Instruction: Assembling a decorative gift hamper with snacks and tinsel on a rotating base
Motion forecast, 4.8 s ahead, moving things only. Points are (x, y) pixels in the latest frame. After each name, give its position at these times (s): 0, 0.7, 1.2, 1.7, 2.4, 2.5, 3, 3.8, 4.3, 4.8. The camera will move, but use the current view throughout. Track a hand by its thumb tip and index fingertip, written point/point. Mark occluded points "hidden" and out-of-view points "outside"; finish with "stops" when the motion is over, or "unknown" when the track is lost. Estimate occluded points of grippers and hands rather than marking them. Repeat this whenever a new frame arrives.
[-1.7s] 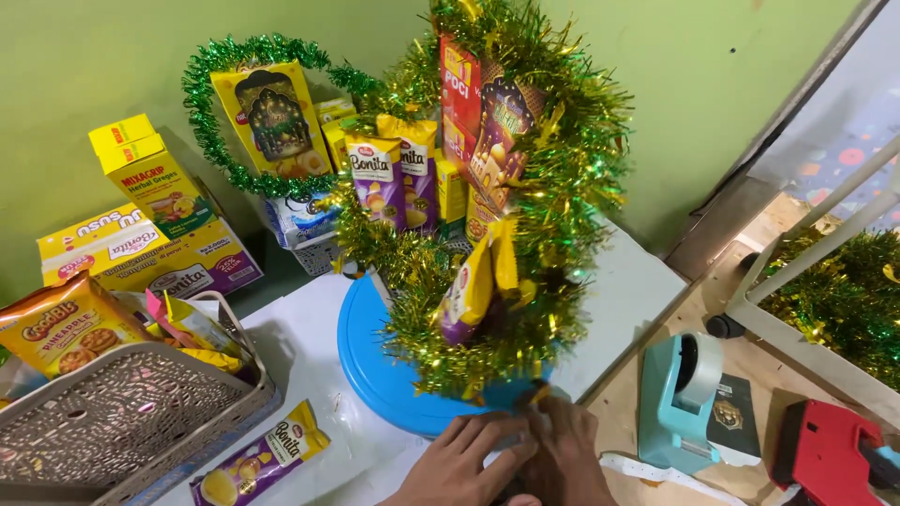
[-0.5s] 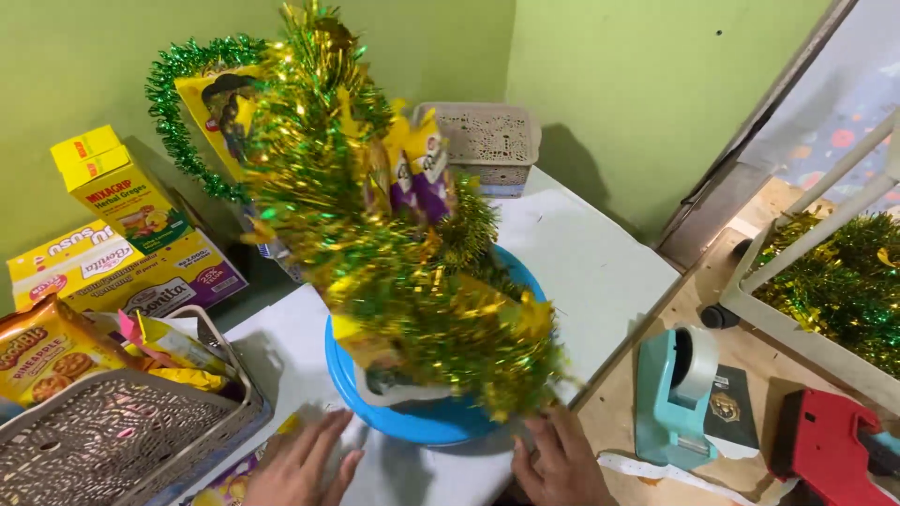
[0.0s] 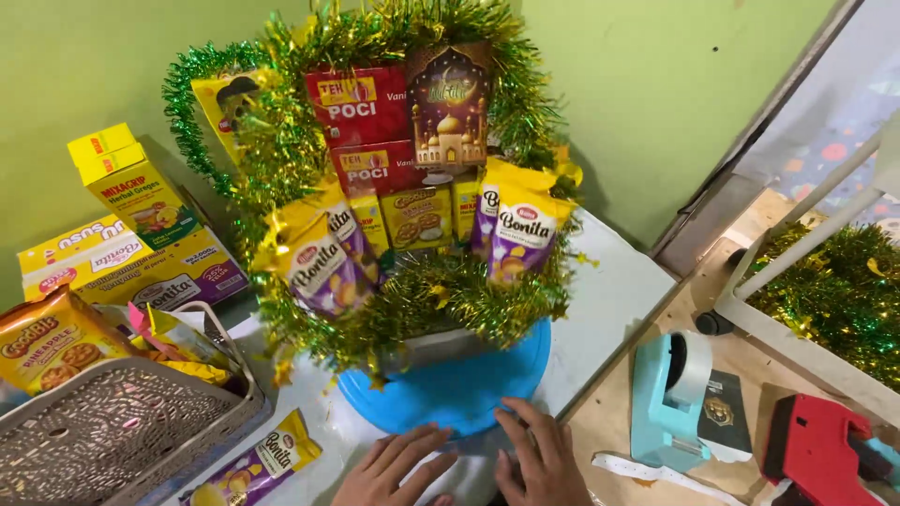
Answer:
snack gift hamper basket with tinsel: (415, 218) (454, 240) (416, 256) (397, 223) (458, 228) (458, 228) (459, 246) (422, 247) (381, 238) (438, 215)
left hand: (455, 494)/(459, 448) (360, 444)/(352, 406) (422, 470)/(419, 448) (460, 472)/(459, 431) (455, 476)/(452, 442) (491, 486)/(491, 438) (427, 483)/(419, 431) (505, 497)/(506, 444) (367, 450)/(346, 415) (471, 467)/(470, 424)
right hand: (504, 451)/(498, 412) (515, 443)/(511, 422) (519, 438)/(518, 417) (524, 435)/(519, 409) (523, 437)/(519, 407) (522, 438)/(523, 408) (529, 434)/(521, 404) (527, 433)/(523, 403) (520, 433)/(521, 404) (527, 428)/(520, 407)

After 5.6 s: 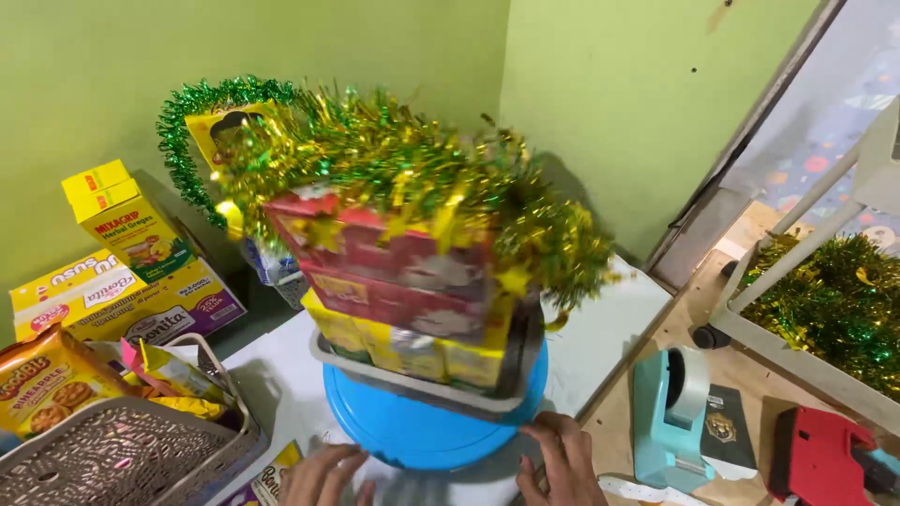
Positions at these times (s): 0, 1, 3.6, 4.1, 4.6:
snack gift hamper basket with tinsel: (415, 267) (418, 232) (411, 263) (446, 263) (442, 259)
left hand: (377, 482)/(369, 451) (485, 473)/(497, 477) unknown
right hand: (530, 459)/(519, 429) (535, 448)/(531, 407) (544, 438)/(529, 412) (549, 437)/(545, 388) (543, 440)/(529, 404)

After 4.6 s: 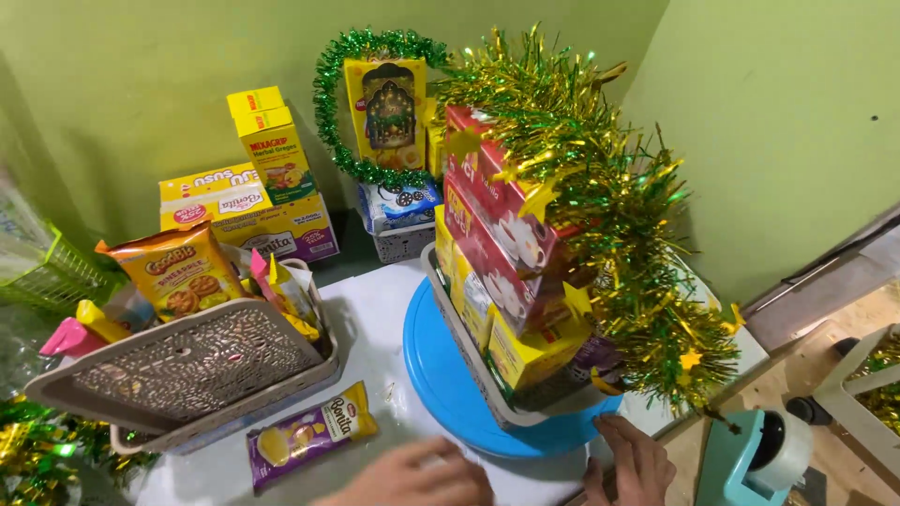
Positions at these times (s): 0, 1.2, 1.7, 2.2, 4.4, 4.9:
snack gift hamper basket with tinsel: (541, 253) (540, 250) (540, 250) (540, 250) (522, 262) (519, 253)
left hand: (478, 503)/(492, 501) (232, 191)/(227, 192) (216, 200)/(243, 206) (298, 154)/(267, 52) unknown
right hand: (601, 460)/(595, 421) (592, 462)/(583, 428) (588, 469)/(581, 431) (588, 470)/(583, 434) (586, 474)/(588, 430) (587, 466)/(592, 434)

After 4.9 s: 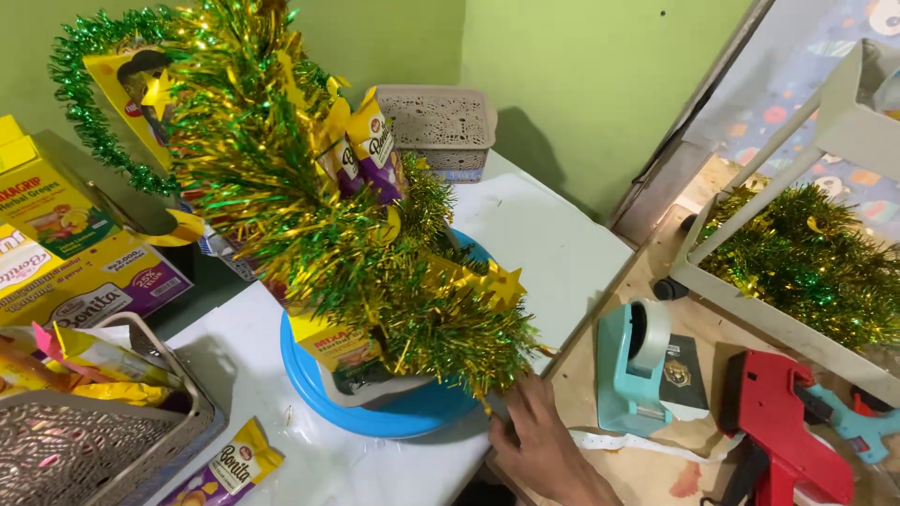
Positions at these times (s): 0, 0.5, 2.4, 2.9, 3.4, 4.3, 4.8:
blue round turntable: (391, 351) (405, 348) (394, 352) (393, 356) (346, 393) stops
snack gift hamper basket with tinsel: (352, 239) (328, 229) (371, 188) (378, 180) (324, 203) stops
blue and white Duosus snack pouch: hidden hidden hidden hidden (542, 375) (446, 389) (469, 399)
left hand: outside/(818, 484) (510, 479)/(519, 483) (429, 452)/(432, 449) (429, 462)/(430, 447) outside/(457, 368) (379, 331)/(394, 377) (393, 341)/(334, 403)
right hand: (493, 417)/(489, 386) (477, 439)/(466, 415) unknown

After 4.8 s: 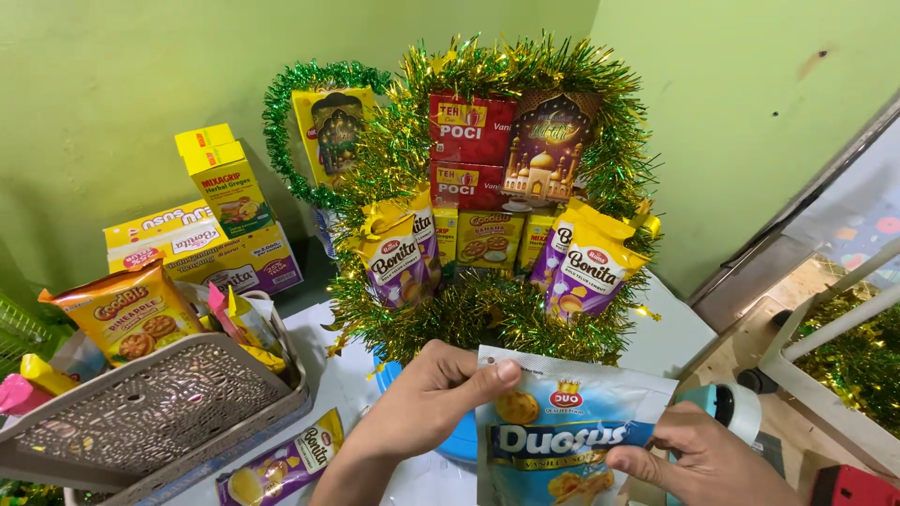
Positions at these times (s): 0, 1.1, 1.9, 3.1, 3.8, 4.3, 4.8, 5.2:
blue and white Duosus snack pouch: (565, 439) (619, 458) (779, 10) outside outside stops
left hand: (516, 366)/(455, 410) outside/(554, 434) (504, 112)/(516, 50) (522, 223)/(540, 205) (504, 231)/(529, 213) (500, 92)/outside (501, 110)/(461, 13) (508, 111)/(459, 7)
right hand: (611, 455)/(591, 452) (663, 474)/(640, 454) (812, 56)/(816, 16) outside (568, 23)/outside (569, 22)/outside (569, 24)/outside (568, 27)/outside

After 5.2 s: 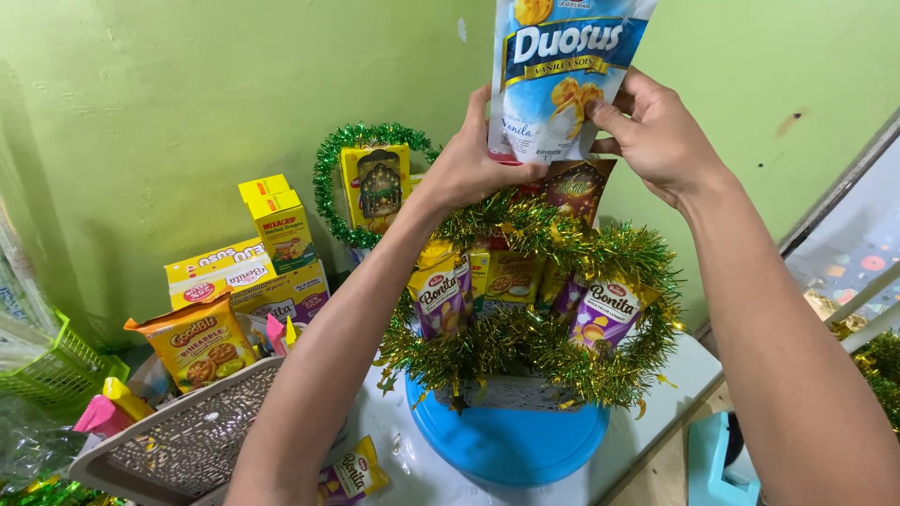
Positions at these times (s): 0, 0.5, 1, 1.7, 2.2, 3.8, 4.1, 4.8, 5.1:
blue round turntable: (506, 419) (506, 419) (506, 419) (506, 419) (506, 419) (523, 416) (531, 419) (563, 430) (563, 430)
snack gift hamper basket with tinsel: (517, 292) (517, 292) (517, 292) (517, 292) (517, 292) (530, 331) (539, 331) (576, 332) (576, 332)
blue and white Duosus snack pouch: (562, 65) (565, 62) (560, 60) (563, 61) (561, 55) (667, 115) (663, 106) (630, 99) (614, 100)
left hand: (544, 171)/(500, 89) (532, 174)/(487, 74) (531, 155)/(527, 129) (532, 158)/(534, 145) (533, 152)/(530, 146) (523, 46)/(512, 14) (637, 146)/(591, 57) (667, 174)/(637, 141) (658, 164)/(641, 147)
right hand: (590, 106)/(580, 82) (586, 116)/(569, 95) (645, 128)/(642, 113) (652, 446)/(641, 429) (590, 491)/(584, 449) (381, 475)/(357, 430) unknown

